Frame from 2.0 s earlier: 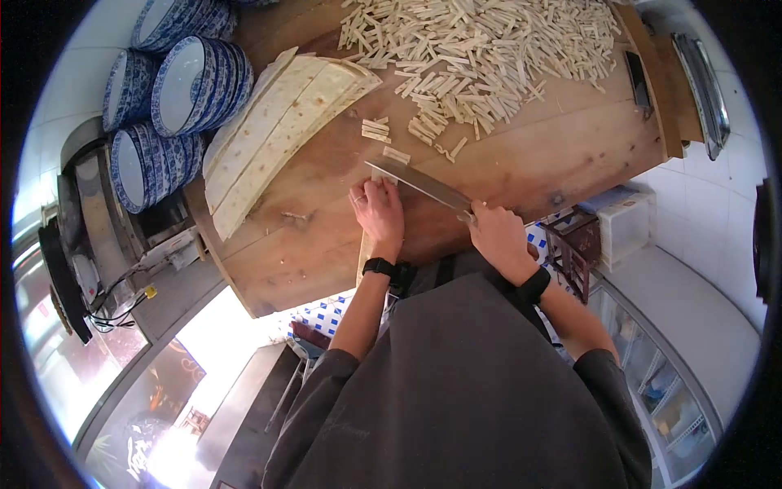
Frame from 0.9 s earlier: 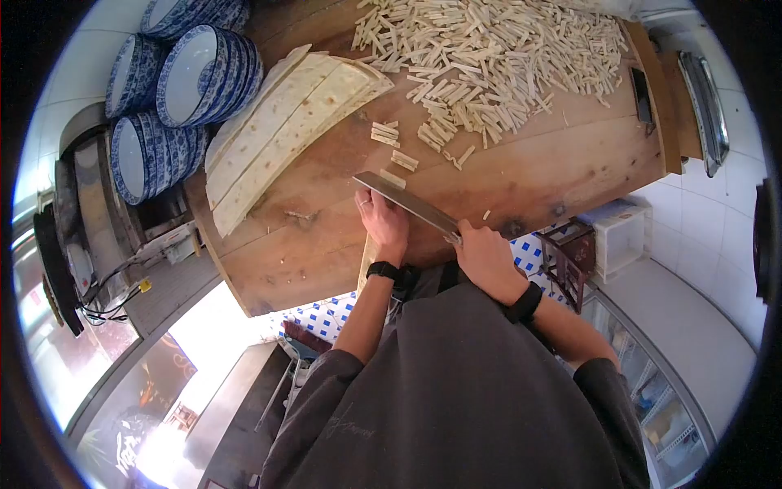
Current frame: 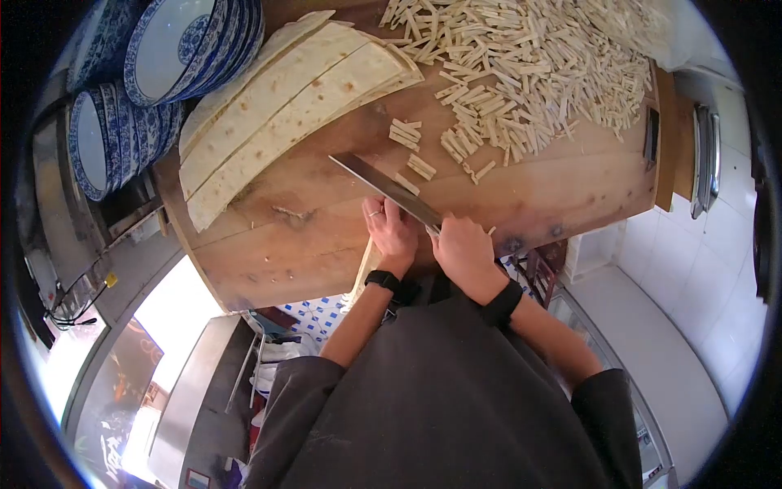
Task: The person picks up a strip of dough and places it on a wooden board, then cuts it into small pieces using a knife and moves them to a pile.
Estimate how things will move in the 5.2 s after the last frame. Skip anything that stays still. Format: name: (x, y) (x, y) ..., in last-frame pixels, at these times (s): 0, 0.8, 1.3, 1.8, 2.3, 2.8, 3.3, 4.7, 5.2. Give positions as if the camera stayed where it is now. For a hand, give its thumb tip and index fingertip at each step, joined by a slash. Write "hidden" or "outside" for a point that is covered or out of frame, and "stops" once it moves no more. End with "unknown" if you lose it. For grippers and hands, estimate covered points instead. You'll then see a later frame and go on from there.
kitchen knife: (393, 192) (401, 187) (437, 205) (429, 228) (419, 219) (395, 200) (376, 178) (431, 226) (427, 231)
right hand: (433, 233)/(448, 232) (444, 223)/(455, 220) (475, 252)/(489, 256) (462, 261)/(479, 266) (459, 253)/(478, 262) (433, 234)/(462, 246) (415, 212)/(448, 227) (469, 264)/(483, 260) (463, 271)/(476, 268)

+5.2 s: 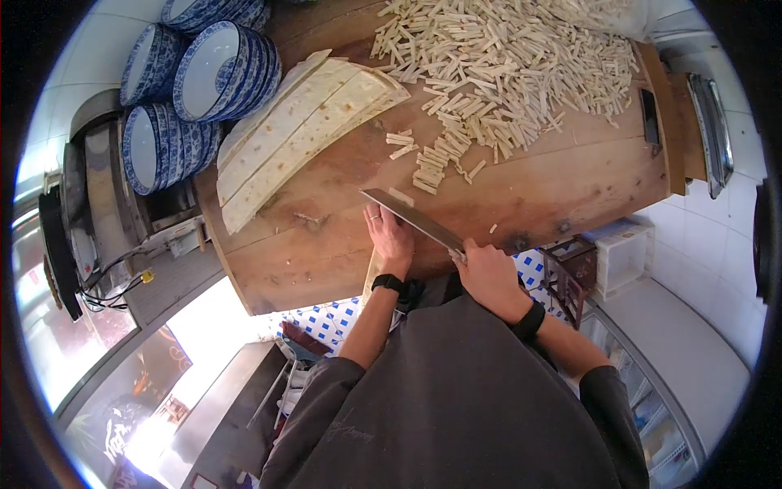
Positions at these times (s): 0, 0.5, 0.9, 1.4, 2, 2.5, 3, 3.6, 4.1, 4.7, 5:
kitchen knife: (419, 221) (416, 217) (404, 209) (376, 191) (427, 204) (429, 225) (425, 225) (415, 218) (393, 205) (365, 186) (398, 213)
left hand: (403, 208)/(391, 198) (402, 212)/(393, 200) (402, 212)/(393, 208) (401, 212)/(394, 207) (398, 205)/(393, 207) (398, 212)/(386, 206) (397, 212)/(386, 208) (399, 219)/(393, 214) stops
right hand: (455, 256)/(471, 256) (455, 250)/(469, 245) (443, 241)/(457, 239) (410, 216)/(426, 213) (456, 227)/(475, 237) (460, 253)/(480, 258) (466, 258)/(480, 258) (452, 248)/(472, 253) (431, 235)/(446, 234) (402, 217)/(416, 222) (440, 248)/(454, 247)

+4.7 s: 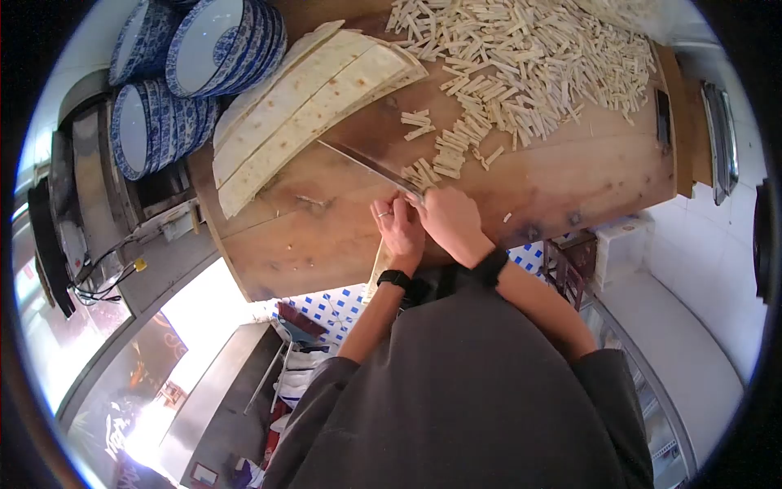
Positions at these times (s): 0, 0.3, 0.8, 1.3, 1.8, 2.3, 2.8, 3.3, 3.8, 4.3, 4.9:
kitchen knife: (378, 169) (414, 199) (425, 212) (419, 206) (392, 188) (359, 171) (415, 204) (419, 212) (414, 209) (395, 194) (369, 180)
right hand: (418, 203)/(432, 208) (457, 237)/(471, 237) (469, 248)/(482, 248) (466, 241)/(478, 243) (432, 218)/(452, 222) (397, 197)/(413, 200) (461, 241)/(475, 243) (463, 248)/(475, 249) (458, 241)/(476, 245) (441, 226)/(454, 227) (412, 207)/(426, 207)

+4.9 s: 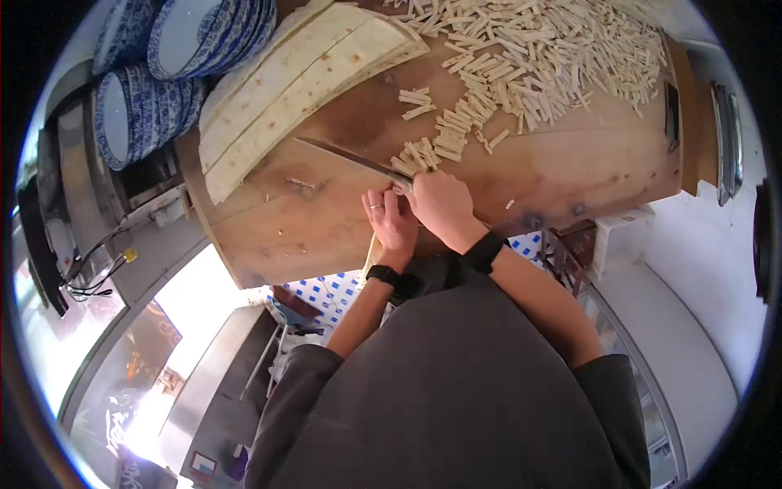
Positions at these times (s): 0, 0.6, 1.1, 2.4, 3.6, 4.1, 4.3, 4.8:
kitchen knife: (364, 163) (409, 201) (412, 202) (370, 176) (406, 207) (408, 204) (398, 198) (371, 180)
right hand: (410, 192)/(424, 192) (454, 238)/(471, 237) (463, 240)/(473, 242) (414, 212)/(431, 212) (453, 248)/(470, 244) (455, 243)/(468, 244) (445, 237)/(459, 240) (415, 214)/(429, 208)

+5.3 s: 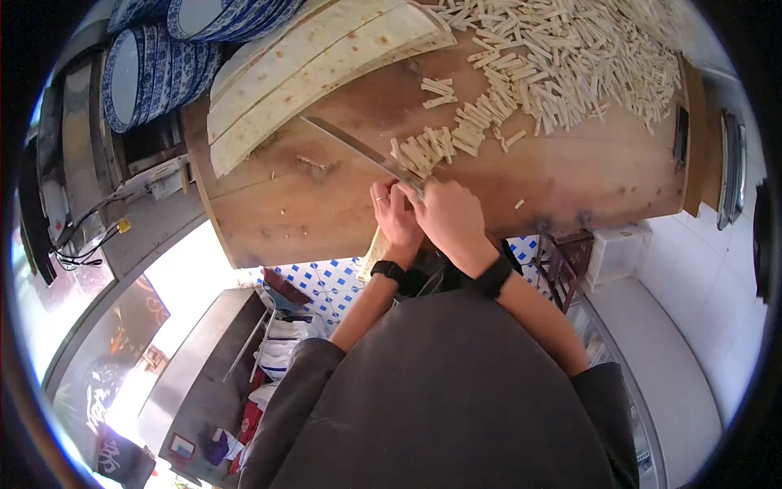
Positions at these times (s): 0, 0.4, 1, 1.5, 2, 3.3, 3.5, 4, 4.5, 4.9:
kitchen knife: (370, 153) (419, 202) (424, 205) (406, 189) (387, 176) (463, 181) (460, 176) (448, 194) (446, 189) (426, 177)
long strip of dough: (384, 238) (385, 243) (385, 244) (383, 239) (381, 234) (401, 212) (403, 211) (402, 229) (402, 231) (398, 225)
left hand: (415, 195)/(406, 181) (413, 198)/(405, 185) (411, 200)/(406, 187) (411, 198)/(406, 190) (413, 198)/(405, 194) (426, 185)/(407, 165) (430, 179)/(410, 159) (420, 182)/(410, 176) stops
right hand: (404, 190)/(433, 202) (452, 239)/(478, 248) (459, 242)/(483, 249) (448, 232)/(464, 235) (432, 210)/(446, 208) (492, 218)/(511, 232) (492, 217)/(508, 227) (489, 226)/(511, 234) (490, 222)/(509, 227) (482, 211)/(493, 211)

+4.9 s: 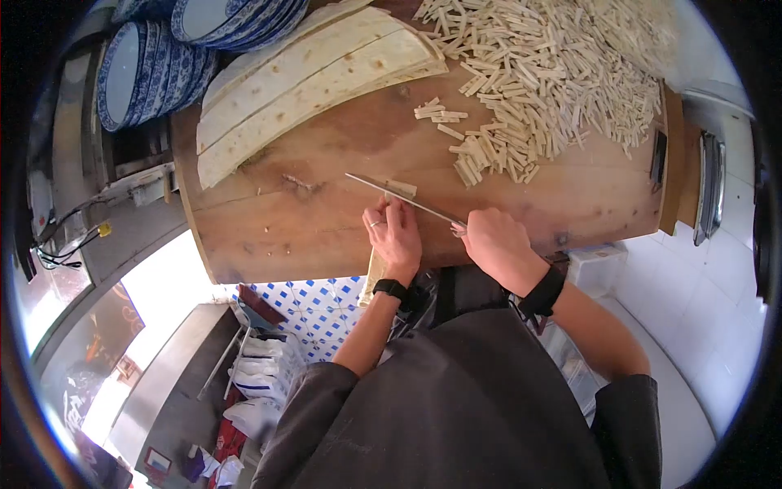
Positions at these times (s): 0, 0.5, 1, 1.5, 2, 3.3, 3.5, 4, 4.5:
kitchen knife: (412, 202) (383, 184) (361, 180) (473, 182) (482, 178) (450, 171) (437, 172) (406, 173) (417, 190)
long strip of dough: (382, 247) (380, 249) (382, 267) (389, 255) (362, 238) (362, 213) (359, 217) (353, 226) (362, 243)
left hand: (405, 205)/(399, 199) (404, 204)/(396, 196) (406, 215)/(400, 211) (418, 235)/(393, 206) (374, 232)/(349, 202) (371, 246)/(337, 219) (369, 233)/(334, 214) (368, 147)/(362, 154) (386, 168)/(380, 173)
right hand: (465, 236)/(476, 235) (422, 211)/(442, 213) (390, 197)/(408, 198) (495, 217)/(510, 224) (505, 208)/(516, 218) (470, 214)/(488, 229) (460, 215)/(480, 232) (442, 208)/(467, 225) (454, 233)/(472, 243)

